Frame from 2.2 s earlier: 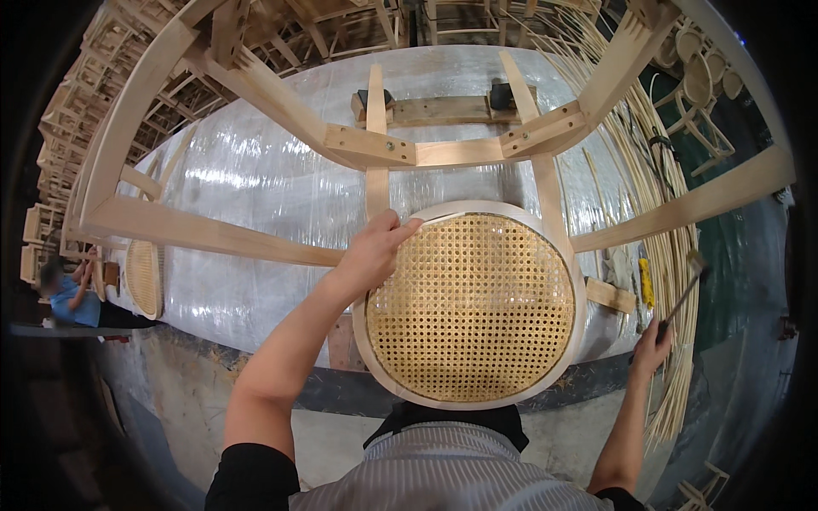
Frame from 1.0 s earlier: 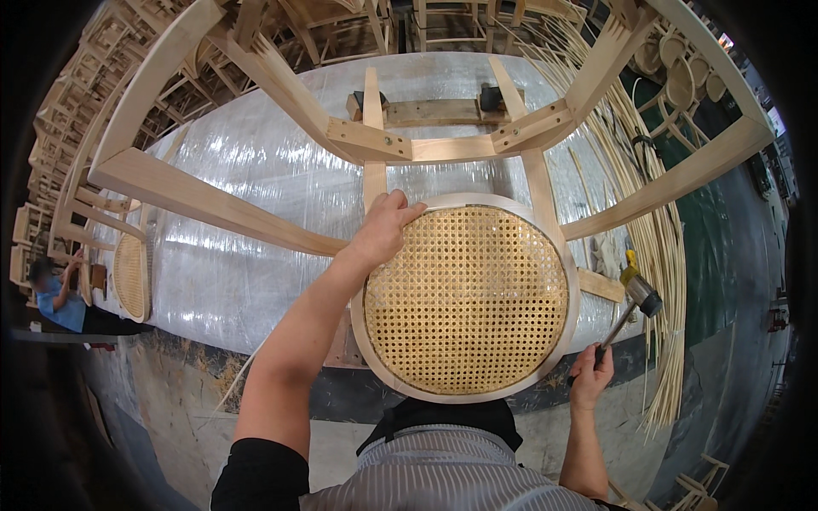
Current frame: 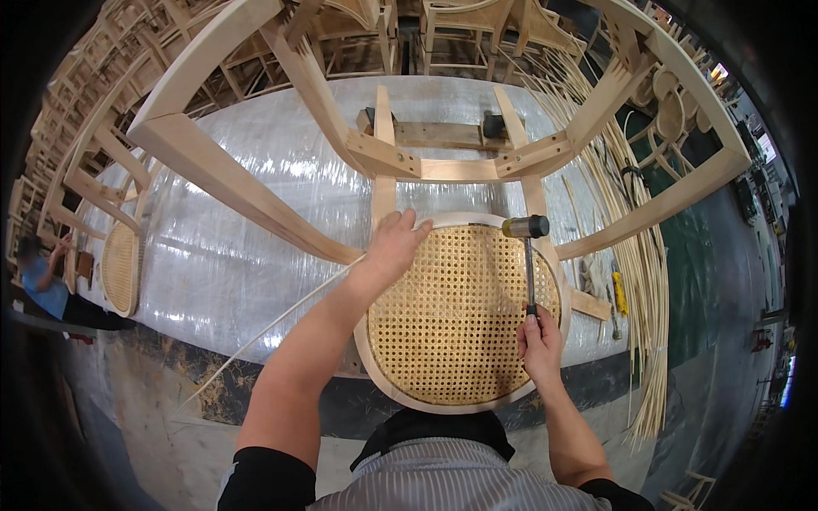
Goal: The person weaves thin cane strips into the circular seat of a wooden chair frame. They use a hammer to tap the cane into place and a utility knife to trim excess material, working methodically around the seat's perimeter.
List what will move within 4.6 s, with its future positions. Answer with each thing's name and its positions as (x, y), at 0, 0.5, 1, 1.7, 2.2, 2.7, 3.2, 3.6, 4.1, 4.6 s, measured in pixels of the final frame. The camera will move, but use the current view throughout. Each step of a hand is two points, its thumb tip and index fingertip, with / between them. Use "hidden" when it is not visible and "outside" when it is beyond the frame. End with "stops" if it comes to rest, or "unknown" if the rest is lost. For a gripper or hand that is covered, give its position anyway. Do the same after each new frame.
mallet with yellow and black head: (529, 266) (533, 248) (500, 245) (518, 245) (513, 244) (492, 244) stops
right hand: (529, 315)/(524, 304) (520, 303)/(525, 283) (508, 298)/(514, 274) (519, 298)/(527, 274) (517, 299)/(525, 275) (501, 293)/(507, 269) (501, 291)/(505, 266) (504, 290)/(508, 264) (500, 294)/(503, 269) (498, 296)/(502, 269)

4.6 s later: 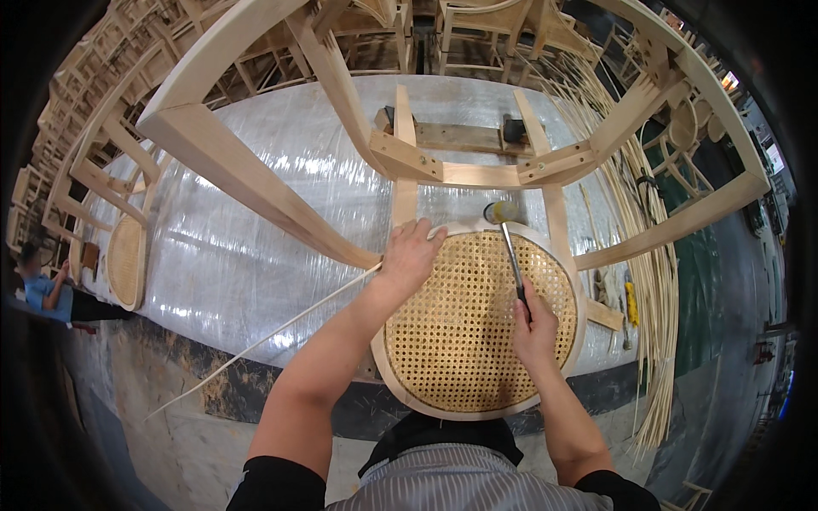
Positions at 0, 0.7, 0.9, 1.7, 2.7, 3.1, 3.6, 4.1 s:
mallet with yellow and black head: (510, 249) (499, 250) (482, 254) (487, 251) (472, 251) (465, 263) (454, 262) (450, 271)
long thin cane strip: (307, 312) (309, 310) (305, 317) (422, 239) (408, 254) (417, 252) (258, 440) (403, 262)
left hand: (423, 249)/(446, 225) (429, 253)/(443, 229) (422, 257)/(440, 227) (411, 269)/(428, 237) (389, 294)/(405, 257) (396, 288)/(411, 252) (388, 294)/(402, 259) (390, 295)/(401, 261)
right hand: (517, 304)/(522, 277) (507, 302)/(511, 272) (498, 306)/(499, 275) (496, 301)/(501, 269) (485, 305)/(489, 271) (482, 307)/(484, 275) (475, 311)/(474, 279) (466, 323)/(466, 289)

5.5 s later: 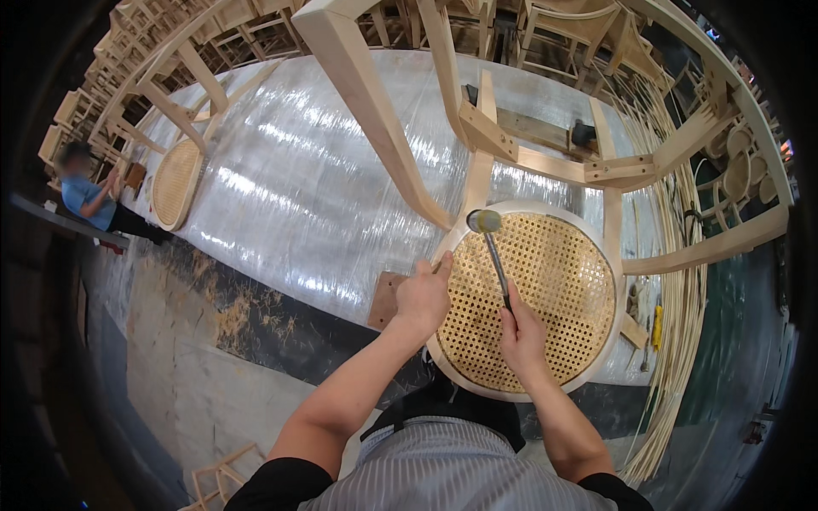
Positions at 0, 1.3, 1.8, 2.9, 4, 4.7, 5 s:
mallet with yellow and black head: (495, 257) (488, 270) (481, 279) (477, 283) (531, 131) (529, 124) (521, 125)
long thin cane strip: (451, 252) (445, 269) (445, 270) (436, 289) (440, 348) (428, 348) (423, 350)
wooden chair frame with round cane panel: (527, 259) (527, 259) (527, 259) (527, 259) (523, 255) (512, 263) (505, 265)
left hand: (435, 291)/(447, 256) (431, 309)/(440, 274) (431, 307)/(442, 275) (430, 328)/(436, 295) (429, 350)/(448, 354) (421, 348)/(440, 353) (417, 350)/(436, 353)
right hand: (504, 312)/(509, 280) (496, 324)/(500, 293) (496, 332)/(497, 302) (516, 319)/(501, 296) (535, 157)/(548, 154) (534, 153)/(545, 151) (529, 155)/(540, 152)

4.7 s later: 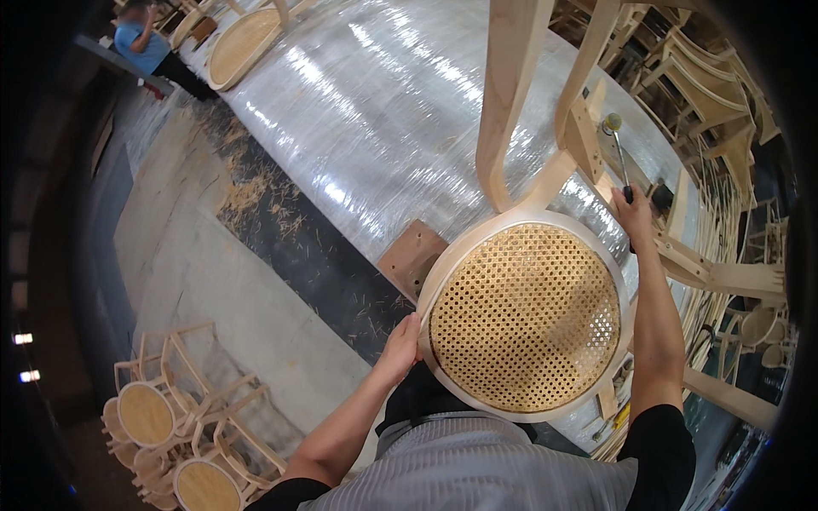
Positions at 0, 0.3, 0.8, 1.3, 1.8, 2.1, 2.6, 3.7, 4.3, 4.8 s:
mallet with yellow and black head: (621, 156) (614, 152) (602, 200) (563, 315) (552, 367) (483, 439) (411, 412) (417, 307) (415, 315) (396, 339)
long thin cane strip: (421, 313) (415, 313) (412, 315) (286, 385) (553, 220) (555, 331) (542, 359) (529, 389) stops
wooden chair frame with round cane panel: (539, 275) (533, 273) (557, 298) stops
left hand: (414, 310)/(429, 323) (410, 310)/(425, 320) (408, 350)/(405, 320) (367, 372)/(382, 348) (446, 363)/(446, 355) (475, 343)/(483, 339) (463, 347)/(474, 351) (457, 354)/(463, 363) stops
right hand: (612, 184)/(622, 188) (607, 183)/(617, 187) (588, 249)/(592, 253) (545, 359)/(553, 359) (520, 393)/(524, 392) (447, 436)/(443, 440) (378, 416)/(382, 413) (380, 329)/(412, 330) (373, 340)/(403, 344) (366, 345)/(393, 353)

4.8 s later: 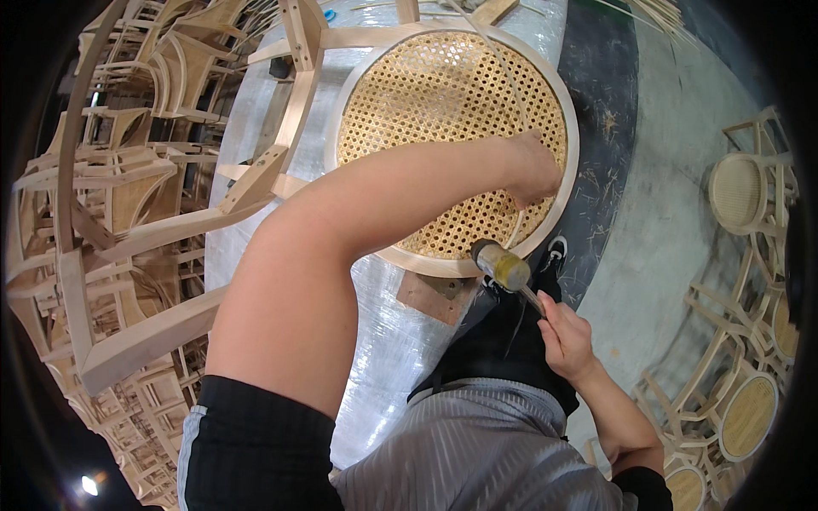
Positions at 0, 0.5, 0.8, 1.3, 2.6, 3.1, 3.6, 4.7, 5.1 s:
mallet with yellow and black head: (521, 287) (519, 274) (540, 266) (533, 273) (525, 290) (520, 279) (509, 286) (521, 277) (516, 282)
long thin cane strip: (518, 102) (530, 109) (551, 111) (612, 160) (596, 163) (595, 157) (608, 169) (606, 165) (591, 153)
left hand: (518, 209)/(527, 199) (525, 210)/(533, 199) (530, 211)/(543, 205) (545, 226)/(557, 222) (513, 243)/(535, 232) (513, 237)/(537, 225) (518, 235)/(541, 230) (518, 234)/(545, 227) (532, 227)/(549, 223)
right hand: (538, 318)/(537, 288) (542, 320)/(543, 289) (556, 314)/(559, 283) (548, 317)/(551, 288) (540, 331)/(545, 303) (540, 325)/(543, 295) (533, 327)/(537, 298) (541, 321)/(544, 291) (533, 324)/(540, 294)

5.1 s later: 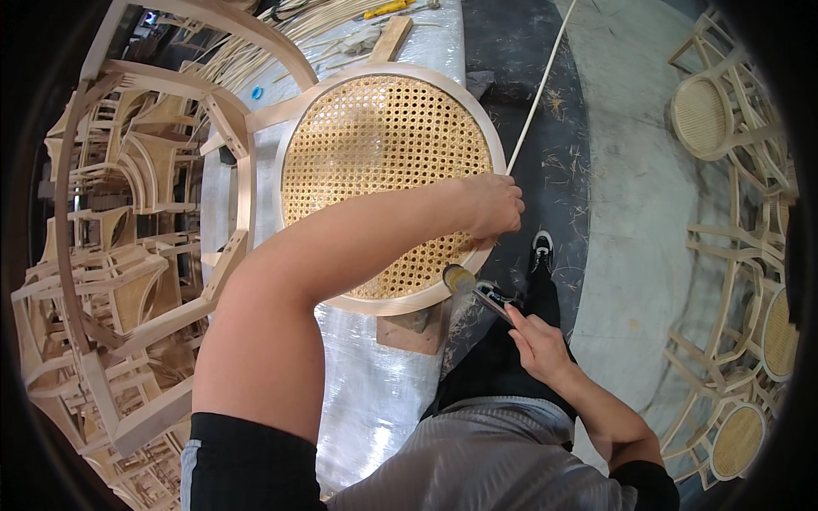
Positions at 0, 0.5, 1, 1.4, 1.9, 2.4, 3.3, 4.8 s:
mallet with yellow and black head: (483, 296) (499, 279) (494, 287) (525, 269) (506, 270) (503, 272) (514, 277) (564, 234)
long thin cane strip: (520, 143) (518, 139) (527, 124) (509, 120) (513, 115) (503, 96) (534, 113) (438, 76)
left hand: (483, 239)/(501, 228) (476, 241)/(501, 227) (490, 227)/(508, 206) (489, 225)/(500, 203) (488, 223)/(503, 200) (492, 207)/(493, 182) (510, 219)/(507, 209) (492, 200)/(496, 178)
right hand: (513, 332)/(509, 302) (531, 321)/(527, 292) (522, 323)/(517, 293) (541, 315)/(542, 283) (533, 306)/(530, 277) (530, 309)/(527, 280) (534, 311)/(536, 282) (564, 278)/(562, 259)

